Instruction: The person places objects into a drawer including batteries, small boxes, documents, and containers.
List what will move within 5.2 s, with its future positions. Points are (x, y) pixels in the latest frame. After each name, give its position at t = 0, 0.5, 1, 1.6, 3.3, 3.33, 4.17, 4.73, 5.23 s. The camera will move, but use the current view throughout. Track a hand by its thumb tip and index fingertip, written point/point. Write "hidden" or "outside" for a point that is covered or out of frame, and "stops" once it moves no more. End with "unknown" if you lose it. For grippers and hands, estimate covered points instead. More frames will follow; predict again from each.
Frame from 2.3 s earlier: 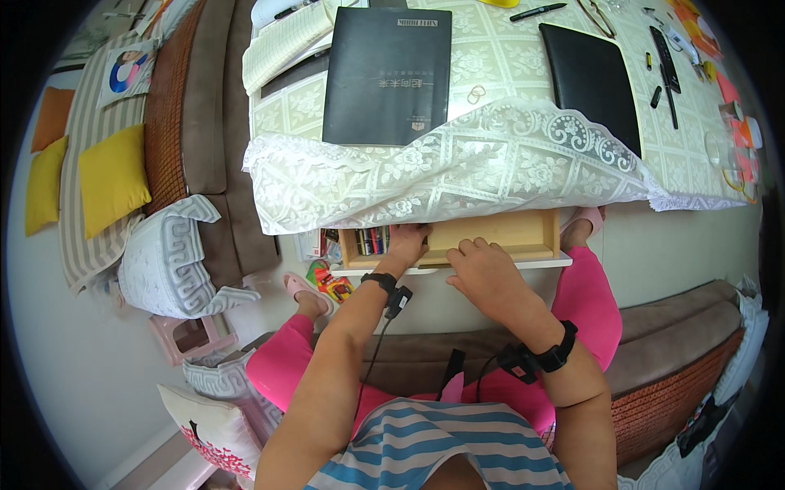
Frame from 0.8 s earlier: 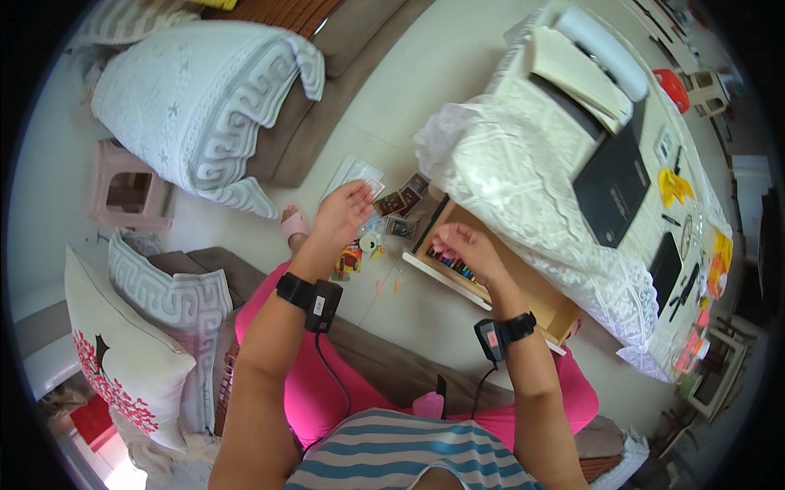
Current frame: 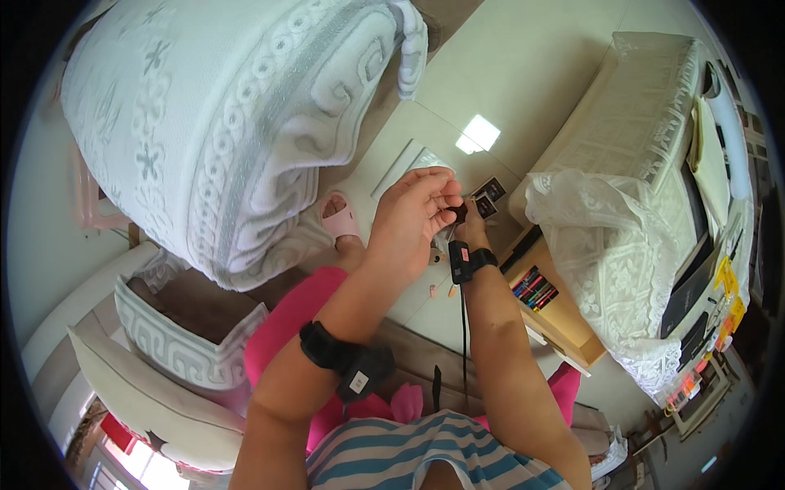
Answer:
black and yellow card box: (457, 213) (461, 220) (520, 292) (519, 311) (523, 265) (523, 265) (534, 269) stops
left hand: (431, 177)/(439, 175) (425, 173)/(433, 169) (495, 229)/(497, 229) (516, 253)/(515, 251) (523, 239)/(525, 237) (523, 239)/(525, 237) (462, 202)/(475, 200) (455, 193)/(465, 191) (468, 199)/(475, 196)
right hand: (461, 198)/(455, 204) (480, 211)/(471, 218) (549, 287)/(524, 288) (536, 299)/(527, 304) (532, 257)/(539, 249) (535, 257)/(542, 250) (481, 205)/(486, 202) (470, 208)/(485, 202) (468, 215)/(481, 215)

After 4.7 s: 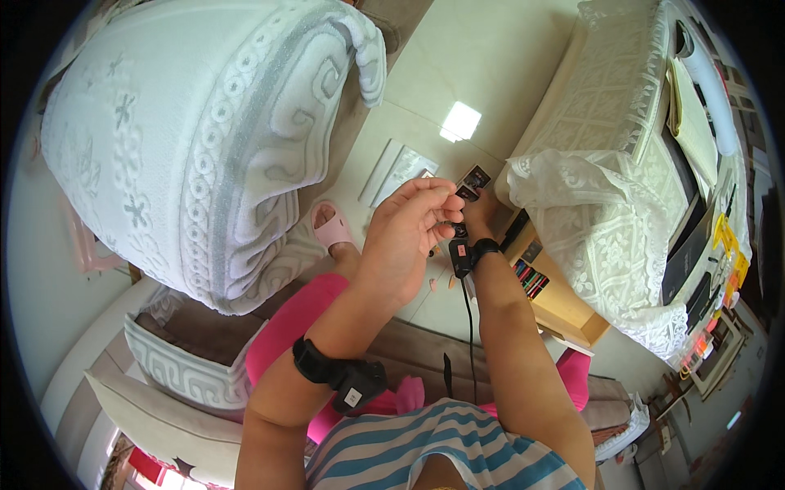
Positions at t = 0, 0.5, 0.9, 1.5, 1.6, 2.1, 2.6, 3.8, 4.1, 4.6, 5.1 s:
dark card box with figure picture: (467, 192) (478, 222) (543, 314) (537, 258) (536, 252) (530, 254) (539, 251) stops
black card box with red sides: (477, 178) (477, 178) (477, 178) (477, 178) (477, 178) (477, 178) (477, 178) (467, 176) (462, 178) (502, 266) (535, 255)
left hand: (438, 193)/(448, 189) (451, 198)/(459, 194) (494, 205)/(500, 205) (505, 221)/(512, 226) (501, 220)/(508, 223) (506, 223)/(511, 221) (490, 211)/(497, 209) (404, 191)/(411, 190) (414, 193)/(427, 192) (479, 230)/(487, 226) (501, 238)/(506, 236)
right hand: (464, 199)/(477, 191) (461, 207)/(474, 205) (537, 275)/(540, 273) (537, 255)/(540, 250) (536, 255)/(543, 250) (514, 250)/(535, 227) (529, 252)/(537, 246) (457, 188)/(484, 167) (447, 186)/(475, 167) (500, 261)/(521, 246) (551, 242)/(551, 249)

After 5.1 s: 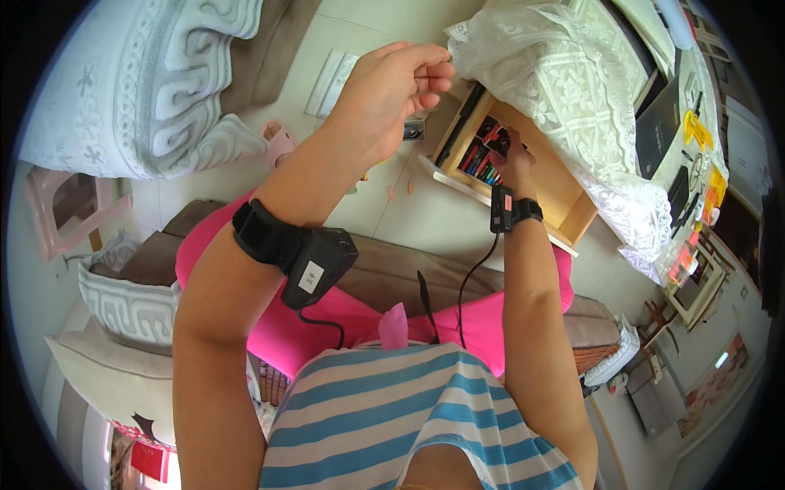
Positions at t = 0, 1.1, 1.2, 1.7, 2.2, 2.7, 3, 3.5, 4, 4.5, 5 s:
black card box with red sides: (494, 135) (492, 135) (493, 134) (495, 117) (486, 122) (510, 117) (510, 117) (509, 111) (509, 112) hidden hidden
left hand: (439, 52)/(446, 59) (443, 43)/(451, 52) (444, 44)/(452, 53) (432, 44)/(438, 52) (441, 44)/(440, 53) (451, 38)/(449, 47) (450, 43)/(456, 51) (448, 43)/(449, 52) (445, 42)/(454, 50) (442, 36)/(450, 46) (398, 27)/(409, 32)
right hand: (511, 125)/(512, 137) (499, 129)/(490, 130) (501, 127)/(493, 129) (484, 118)/(489, 109) (490, 114)/(477, 115) (452, 154)/(452, 149) (487, 132)/(483, 131) (509, 117)/(505, 108) (504, 114)/(511, 107) (514, 129)/(516, 122) (422, 107)/(418, 109)

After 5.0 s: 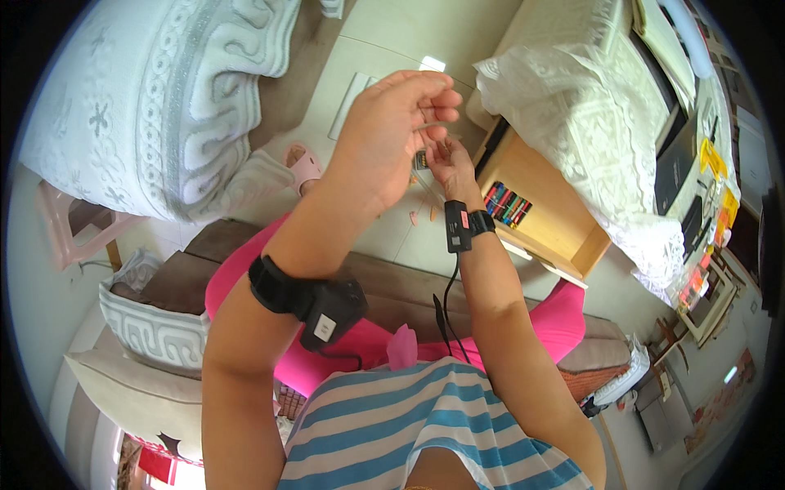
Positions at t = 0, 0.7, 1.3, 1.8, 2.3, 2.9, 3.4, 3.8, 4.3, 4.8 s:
dark card box with red and white edge: (421, 160) (428, 146) (465, 136) (532, 194) (511, 159) (523, 149) (523, 151) (523, 151) hidden hidden
left hand: (437, 81)/(446, 84) (396, 79)/(408, 81) (426, 68)/(437, 71) (475, 109)/(478, 111) (465, 104)/(469, 107) (475, 103)/(481, 108) (440, 87)/(448, 89) (400, 68)/(411, 70) (346, 67)/(359, 66) (343, 69)/(356, 69)
right hand: (446, 136)/(441, 138) (431, 151)/(423, 160) (455, 134)/(450, 142) (539, 166)/(531, 164) (507, 155)/(515, 144) (519, 154)/(518, 145) (510, 161)/(506, 158) (461, 139)/(456, 138) (404, 131)/(403, 134) (377, 123)/(404, 130)

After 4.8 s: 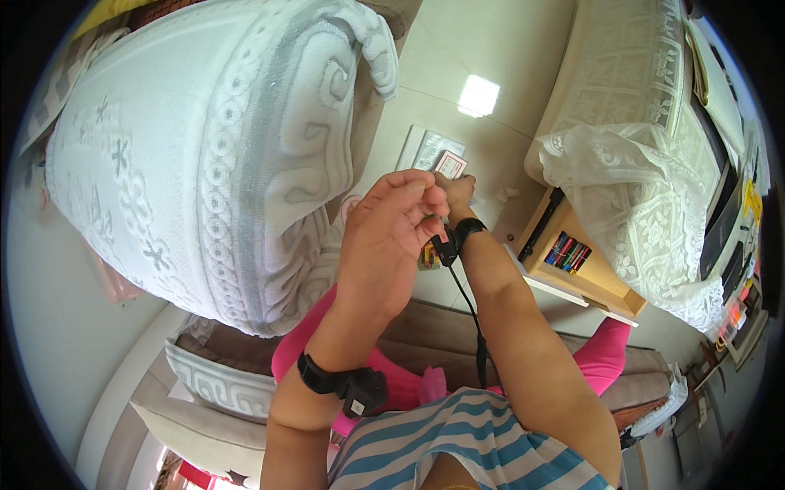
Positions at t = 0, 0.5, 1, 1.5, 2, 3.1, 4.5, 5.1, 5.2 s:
white and pink flat box: (449, 168) (461, 176) (597, 281) (589, 251) (573, 238) (592, 253) stops
documents in clear plastic sleeve: (428, 151) (428, 151) (428, 151) (428, 151) (428, 151) hidden (434, 167) (438, 168) (442, 171)
left hand: (412, 187)/(425, 182) (446, 196)/(457, 188) (525, 216)/(528, 215) (535, 248)/(537, 248) (558, 266)/(559, 264) (594, 324)/(595, 326) (398, 176)/(383, 165) (410, 173)/(405, 172) (420, 176)/(413, 173)
right hand: (435, 175)/(461, 179) (447, 178)/(454, 179) (597, 270)/(592, 265) (588, 246)/(592, 239) (573, 247)/(585, 232) (688, 372)/(687, 360) (455, 188)/(455, 185) (436, 190)/(447, 184) (440, 191)/(454, 184)

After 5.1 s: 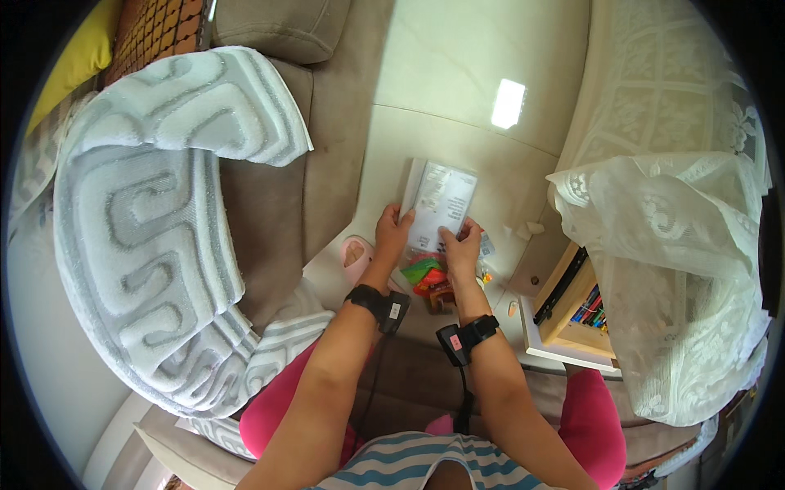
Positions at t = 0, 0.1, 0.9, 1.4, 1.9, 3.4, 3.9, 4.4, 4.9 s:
documents in clear plastic sleeve: (438, 206) (439, 209) (544, 416) (702, 433) (700, 429) (653, 304) (659, 309) stops
left hand: (412, 209)/(407, 207) (420, 215)/(414, 209) (485, 473)/(509, 429) outside/(671, 466) (683, 468)/(701, 441) (653, 318)/(655, 290) (668, 342)/(666, 335) (600, 355)/(603, 345) (401, 262)/(412, 257)
right hand: (443, 228)/(458, 218) (446, 230)/(464, 220) outside/(571, 471) (661, 485)/(680, 461) (697, 463)/(711, 438) (702, 397)/(702, 382) (704, 396)/(705, 380) (670, 403)/(669, 391) (567, 349)/(556, 344)

